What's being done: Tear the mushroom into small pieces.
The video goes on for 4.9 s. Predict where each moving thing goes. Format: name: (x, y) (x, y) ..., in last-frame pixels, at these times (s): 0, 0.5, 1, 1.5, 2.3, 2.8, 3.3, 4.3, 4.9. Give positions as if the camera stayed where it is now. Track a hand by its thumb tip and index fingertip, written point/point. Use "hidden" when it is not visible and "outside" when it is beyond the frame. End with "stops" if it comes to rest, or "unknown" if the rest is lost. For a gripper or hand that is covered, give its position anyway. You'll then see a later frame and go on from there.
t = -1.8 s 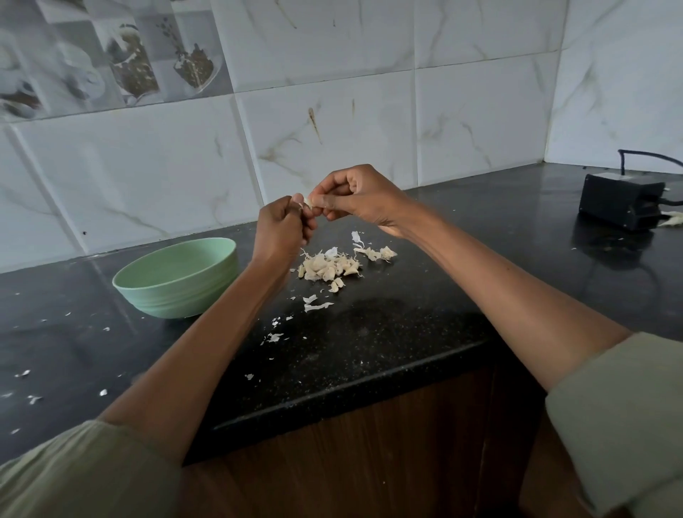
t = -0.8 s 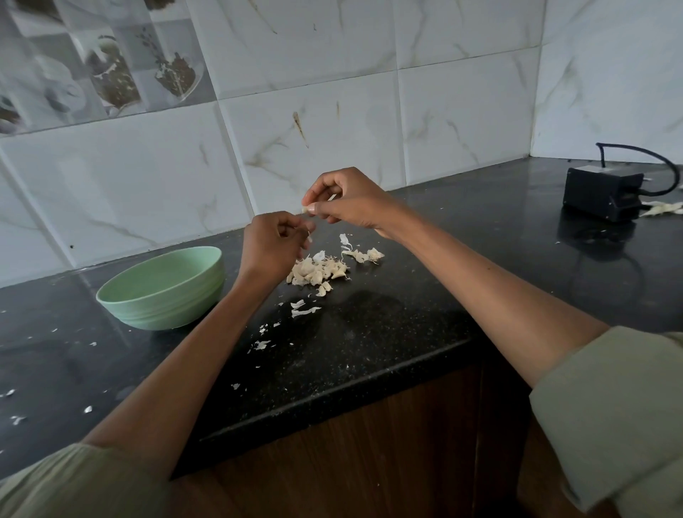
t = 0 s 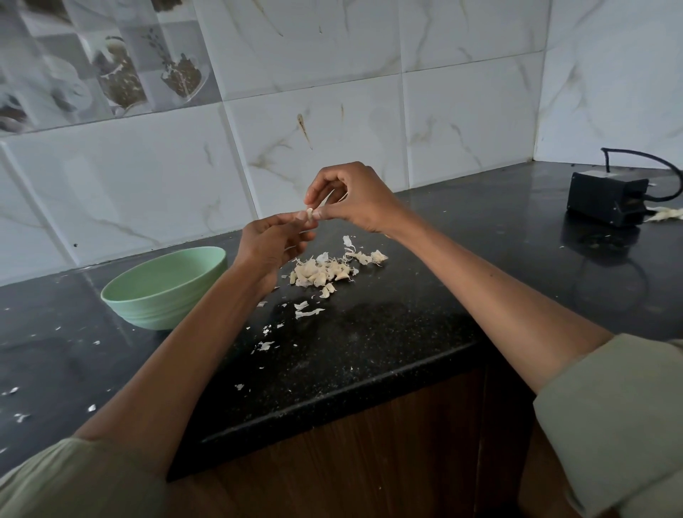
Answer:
small pale garlic clove: (311, 214) (309, 214) (312, 214) (314, 219) (317, 217) (312, 214) (303, 209) (296, 209) (307, 215)

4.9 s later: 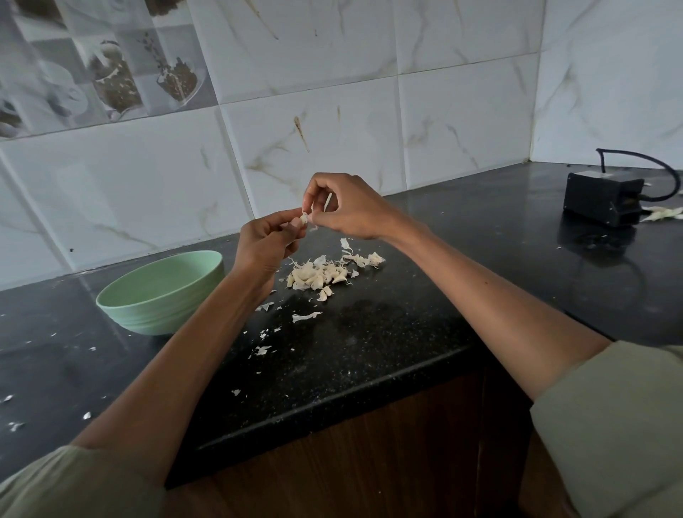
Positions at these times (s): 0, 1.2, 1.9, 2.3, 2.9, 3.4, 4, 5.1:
small pale garlic clove: (304, 218) (304, 216) (307, 211) (301, 210) (311, 214) (305, 214) (291, 204) (298, 201)
left hand: (300, 222)/(305, 216) (296, 224)/(301, 218) (304, 221)/(299, 213) (296, 219)/(295, 211) (312, 226)/(301, 218) (296, 205)/(312, 233) (291, 206)/(302, 230) (287, 196)/(301, 225)
right hand: (314, 220)/(310, 212) (314, 220)/(312, 211) (315, 218)/(314, 209) (312, 218)/(315, 201) (314, 212)/(314, 229) (309, 216)/(318, 216) (298, 206)/(304, 211) (307, 201)/(304, 204)

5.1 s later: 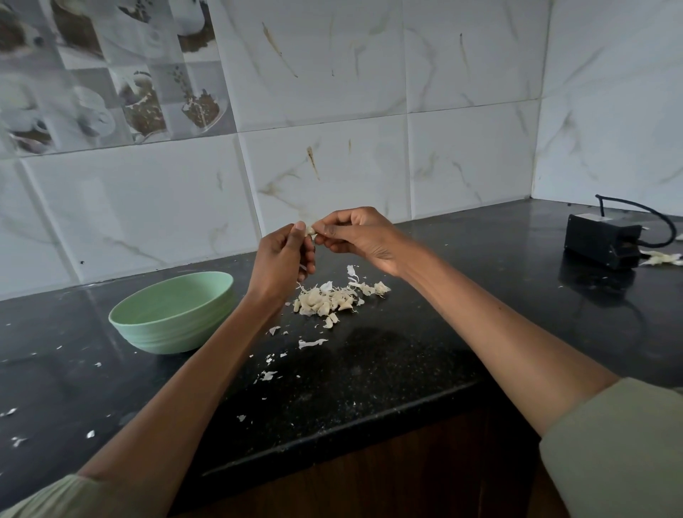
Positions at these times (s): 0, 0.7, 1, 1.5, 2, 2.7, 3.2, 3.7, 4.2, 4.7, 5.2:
small pale garlic clove: (309, 230) (311, 231) (310, 229) (324, 214) (312, 219) (311, 229) (309, 228) (308, 231) (305, 233) (306, 229) (311, 233)
left hand: (300, 224)/(312, 252) (305, 229)/(314, 255) (302, 230)/(312, 253) (316, 234)/(324, 262) (344, 269)/(351, 263) (310, 233)/(310, 236) (305, 233)/(307, 235) (303, 235)/(306, 239) (302, 239)/(305, 244) (301, 236)/(305, 239) (302, 234)/(309, 237)
right hand: (318, 230)/(315, 232) (317, 233)/(314, 235) (315, 229)/(314, 227) (325, 212)/(323, 215) (321, 218)/(314, 219) (318, 230)/(315, 226) (316, 233)/(318, 225) (311, 238)/(317, 227) (307, 240)/(315, 232) (316, 233)/(315, 227) (318, 235)/(321, 230)

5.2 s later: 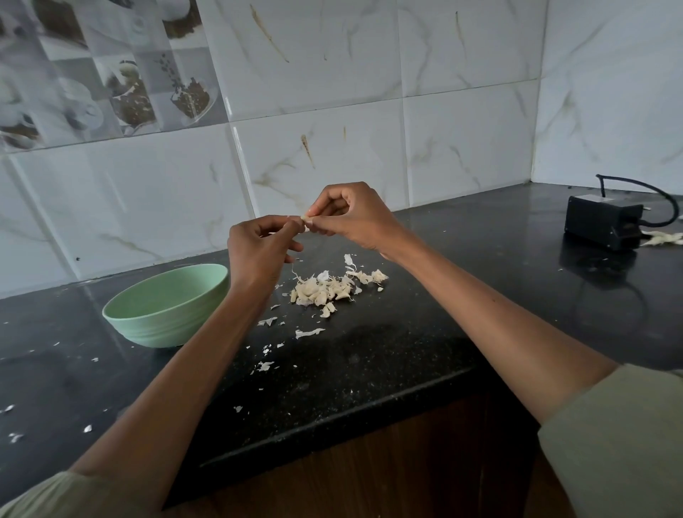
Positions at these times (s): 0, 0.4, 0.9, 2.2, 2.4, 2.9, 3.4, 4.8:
small pale garlic clove: (305, 222) (307, 223) (304, 224) (311, 213) (309, 217) (307, 229) (258, 230) hidden
left hand: (296, 222)/(303, 226) (300, 222)/(300, 224) (299, 224)/(298, 228) (304, 249)/(321, 256) (315, 243)/(323, 256) (314, 234)/(303, 223) (250, 239)/(260, 234) (298, 246)/(307, 256)
right hand: (313, 224)/(316, 218) (312, 227)/(316, 223) (310, 229)/(312, 225) (315, 213)/(315, 215) (314, 215)/(314, 218) (309, 233)/(314, 230) (307, 270)/(308, 271) (316, 237)/(321, 240)

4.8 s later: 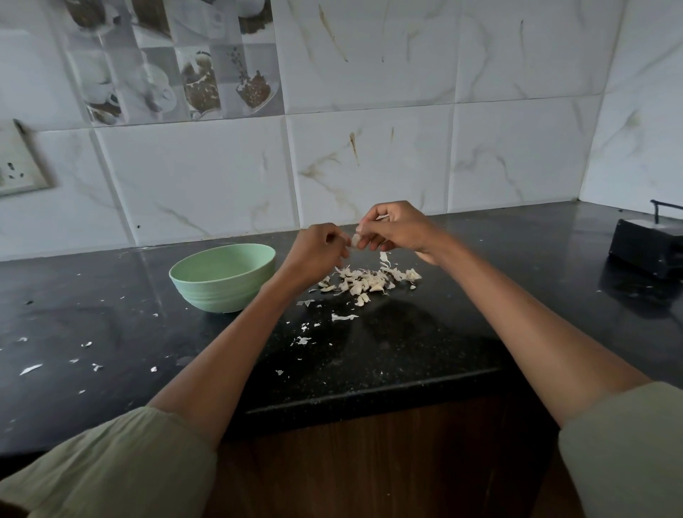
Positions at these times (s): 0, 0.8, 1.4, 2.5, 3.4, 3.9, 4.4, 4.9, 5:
left hand: (340, 237)/(348, 248) (358, 257)/(353, 258) (344, 262)/(354, 258) (339, 251)/(350, 250) (351, 241)/(350, 237) (349, 228)/(345, 227) (345, 223)/(340, 224) (346, 229)/(348, 227) (346, 230)/(348, 228)
right hand: (359, 231)/(362, 234) (361, 237)/(360, 240) (372, 261)/(368, 254) (370, 264)/(372, 264) (357, 228)/(357, 226) (355, 227)/(355, 225) (348, 220)/(354, 211) (355, 224)/(358, 217) (354, 226)/(361, 220)

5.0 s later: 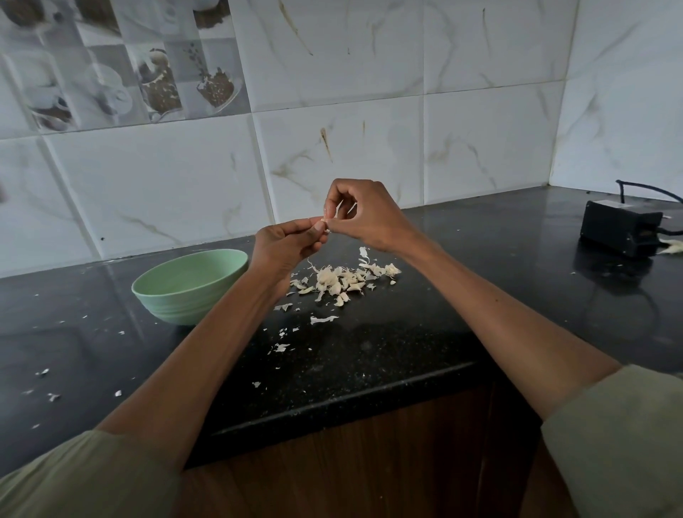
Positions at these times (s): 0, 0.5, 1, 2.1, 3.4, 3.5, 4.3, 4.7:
small pale garlic clove: (324, 223) (324, 222) (307, 220) (318, 222) (314, 217) (317, 217) (319, 214) (313, 212)
left hand: (321, 228)/(323, 226) (321, 227)/(325, 225) (307, 222)/(312, 215) (312, 223)/(318, 228) (314, 225)/(314, 221) (315, 226)/(315, 220) (311, 218)/(329, 232) (306, 209)/(324, 233)
right hand: (328, 224)/(334, 218) (329, 224)/(344, 216) (327, 239)/(330, 233) (332, 231)/(328, 221) (329, 248)/(333, 233) (331, 233)/(333, 227) (324, 208)/(343, 227) (319, 210)/(338, 229)

